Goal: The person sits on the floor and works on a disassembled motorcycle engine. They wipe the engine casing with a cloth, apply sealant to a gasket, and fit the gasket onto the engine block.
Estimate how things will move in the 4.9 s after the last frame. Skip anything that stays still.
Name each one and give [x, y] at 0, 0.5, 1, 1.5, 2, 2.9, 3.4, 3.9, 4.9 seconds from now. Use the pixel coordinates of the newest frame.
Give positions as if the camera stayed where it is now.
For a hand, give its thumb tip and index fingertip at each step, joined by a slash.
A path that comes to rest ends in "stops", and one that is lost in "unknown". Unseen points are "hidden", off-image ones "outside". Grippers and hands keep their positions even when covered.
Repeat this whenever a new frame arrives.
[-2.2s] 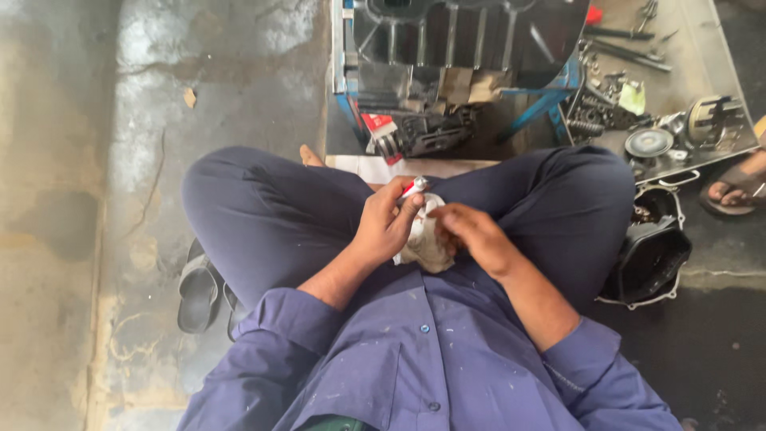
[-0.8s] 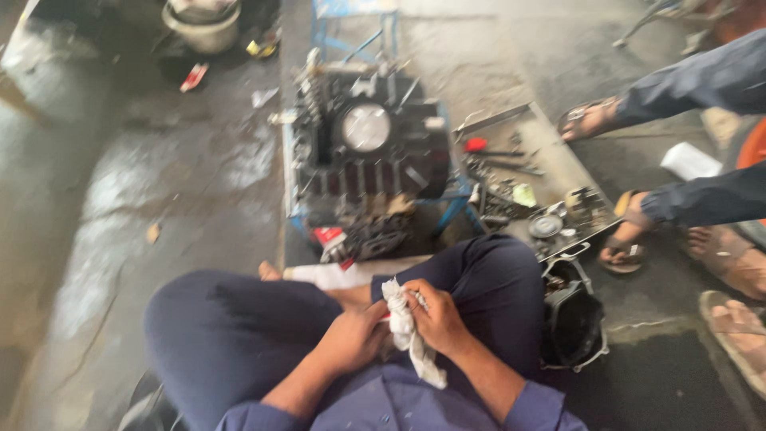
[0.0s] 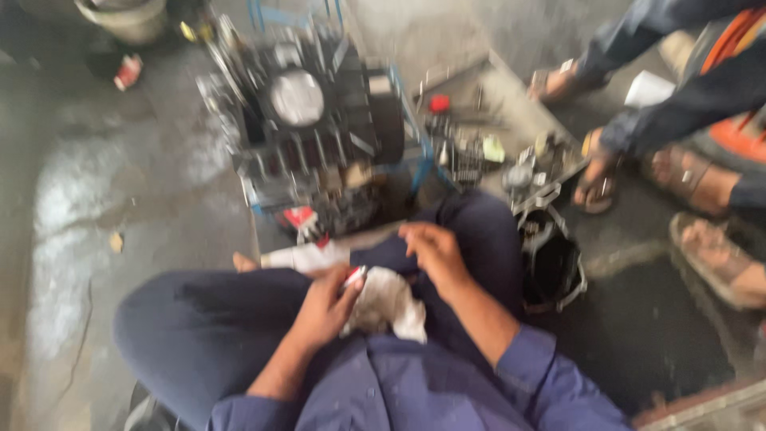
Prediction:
small red and white sealant tube: [354, 277] [362, 285] [353, 274] [341, 266] [297, 251] [304, 248] [316, 220] hidden hidden
black cylinder head with silver face: [336, 212] [336, 212] [338, 229] [335, 225] [352, 229] [355, 223] [349, 219] stops
left hand: [363, 279]/[357, 279] [370, 290]/[365, 285] [360, 274]/[357, 275] [347, 266]/[351, 274] [292, 253]/[316, 255] [301, 249]/[322, 253] [315, 218]/[322, 223] [312, 196]/[319, 196] [305, 204]/[316, 203]
right hand: [410, 239]/[401, 237] [471, 201]/[464, 198] [360, 229]/[367, 203] [355, 230]/[360, 204] [359, 234]/[370, 214] [371, 218]/[371, 197] [370, 205]/[368, 184] [362, 181]/[359, 158] [347, 193]/[363, 189]

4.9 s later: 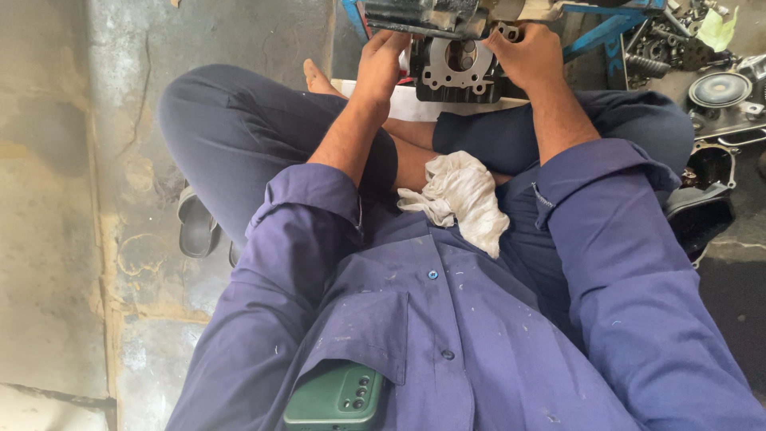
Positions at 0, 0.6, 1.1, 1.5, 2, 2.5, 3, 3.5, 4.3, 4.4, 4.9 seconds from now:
small red and white sealant tube: hidden hidden hidden [450, 124] [403, 76] [418, 80] [399, 73] [407, 69] [448, 60] [449, 66] [457, 76]
stained white cloth: [462, 198] [462, 198] [462, 198] [462, 198] [476, 113] [464, 94] [431, 61] [437, 148] [437, 174] stops
black cylinder head with silver face: [458, 65] [451, 58] [451, 57] [445, 55] stops
left hand: [408, 23]/[422, 26] [418, 9]/[433, 19] [418, 22]/[421, 31] [453, 132]/[457, 133] [403, 81]/[421, 80] [419, 86]/[439, 87] [399, 78]/[421, 80] [406, 74]/[428, 78] [455, 61]/[460, 62] [453, 71]/[458, 68] [464, 81]/[471, 69]
right hand: [471, 26]/[492, 27] [477, 11]/[493, 26] [513, 23]/[531, 48] [485, 114]/[480, 106] [483, 109]/[484, 90] [472, 91]/[480, 81] [441, 64]/[457, 57] [424, 181]/[437, 162] [472, 39]/[468, 21] [466, 62]/[462, 34] [472, 71]/[465, 47]

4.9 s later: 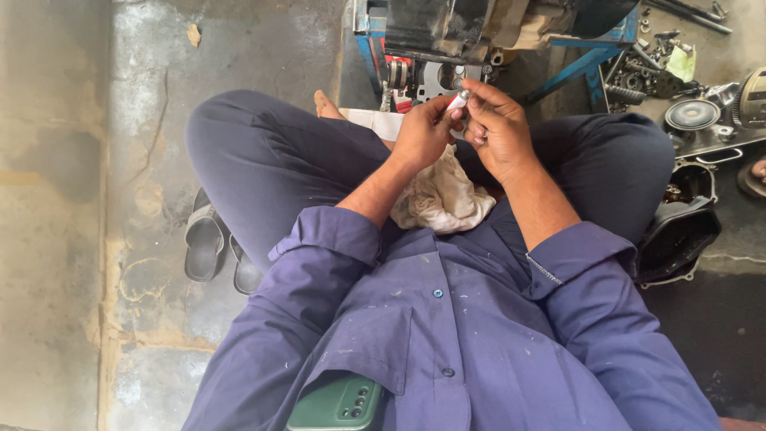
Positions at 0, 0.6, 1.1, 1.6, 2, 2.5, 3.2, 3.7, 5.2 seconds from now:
small red and white sealant tube: [456, 104] [452, 105] [415, 88] [422, 85] [418, 82] [415, 80] [410, 78] [414, 76] [448, 110]
left hand: [462, 108]/[468, 98] [457, 110]/[462, 106] [419, 89]/[431, 99] [427, 86]/[436, 95] [422, 83]/[434, 92] [417, 83]/[430, 90] [413, 79]/[427, 85] [417, 81]/[430, 86] [449, 110]/[451, 122]
right hand: [470, 98]/[463, 78] [468, 104]/[459, 86] [501, 84]/[488, 65] [494, 96]/[473, 66] [492, 96]/[474, 62] [481, 108]/[467, 73] [476, 113]/[465, 83] [462, 123]/[451, 90] [466, 124]/[462, 97]

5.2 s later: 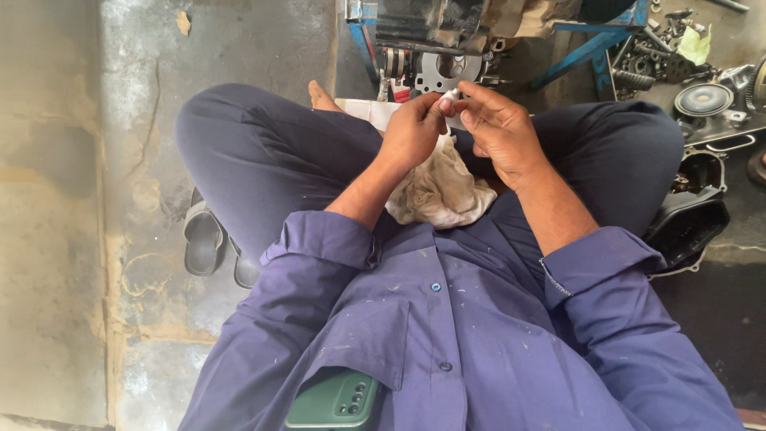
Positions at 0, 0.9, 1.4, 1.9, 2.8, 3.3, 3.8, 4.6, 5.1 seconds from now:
small red and white sealant tube: [448, 99] [394, 75] [409, 69] [409, 68] [408, 68] [417, 67] [413, 53] [410, 53] [438, 84]
left hand: [448, 100]/[450, 111] [393, 72]/[384, 90] [407, 67]/[399, 85] [408, 65]/[402, 82] [407, 64]/[401, 83] [413, 67]/[416, 87] [410, 53]/[424, 72] [408, 51]/[421, 73] [435, 89]/[439, 94]
right hand: [466, 115]/[461, 86] [460, 92]/[443, 53] [459, 88]/[435, 53] [461, 113]/[441, 80] [474, 118]/[451, 85] [458, 85]/[437, 51] [460, 104]/[434, 77] [462, 111]/[438, 77] [473, 113]/[467, 73]

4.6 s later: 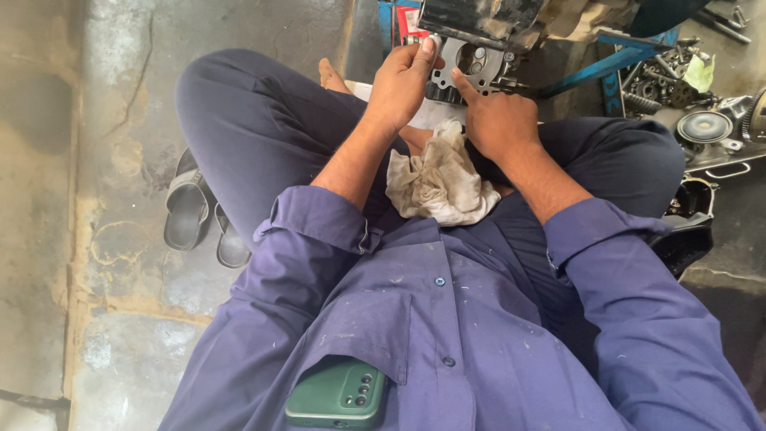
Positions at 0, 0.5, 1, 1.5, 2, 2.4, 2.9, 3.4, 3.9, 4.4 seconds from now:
small red and white sealant tube: [431, 43] [456, 79] [462, 90] [459, 93] [467, 132] [473, 134] hidden hidden hidden hidden
left hand: [430, 40]/[438, 66] [453, 84]/[455, 89] [459, 94]/[457, 98] [460, 97]/[456, 100] [472, 135]/[451, 142] [477, 139]/[454, 146] [465, 155]/[445, 152] [464, 147]/[448, 142] [462, 158]/[452, 147] [462, 157]/[452, 151]
right hand: [474, 110]/[455, 72] [486, 113]/[485, 72] [477, 127]/[477, 75] [473, 130]/[471, 79] [495, 91]/[492, 57] [478, 85]/[481, 42] [456, 97]/[461, 32] [479, 88]/[492, 42] [455, 88]/[467, 34] [458, 90]/[459, 38]

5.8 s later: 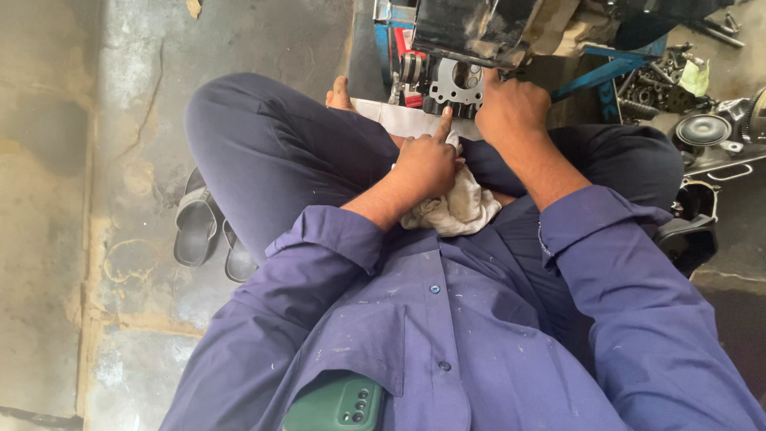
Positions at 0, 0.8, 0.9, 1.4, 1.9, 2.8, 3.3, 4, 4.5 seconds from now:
small red and white sealant tube: hidden hidden hidden hidden [453, 147] hidden hidden [457, 126] [428, 110]
left hand: [457, 169]/[445, 161] [456, 169]/[438, 162] [458, 166]/[439, 159] [455, 164]/[441, 160] [457, 154]/[435, 156] [450, 159]/[427, 159] [454, 162]/[434, 159] [461, 128]/[442, 136] [426, 123]/[414, 121]
right hand: [493, 105]/[498, 61] [488, 105]/[496, 59] [490, 101]/[497, 59] [484, 143]/[480, 90] [493, 128]/[489, 77] [466, 107]/[452, 62] [470, 110]/[455, 67] [501, 119]/[487, 85] [460, 100]/[471, 58]

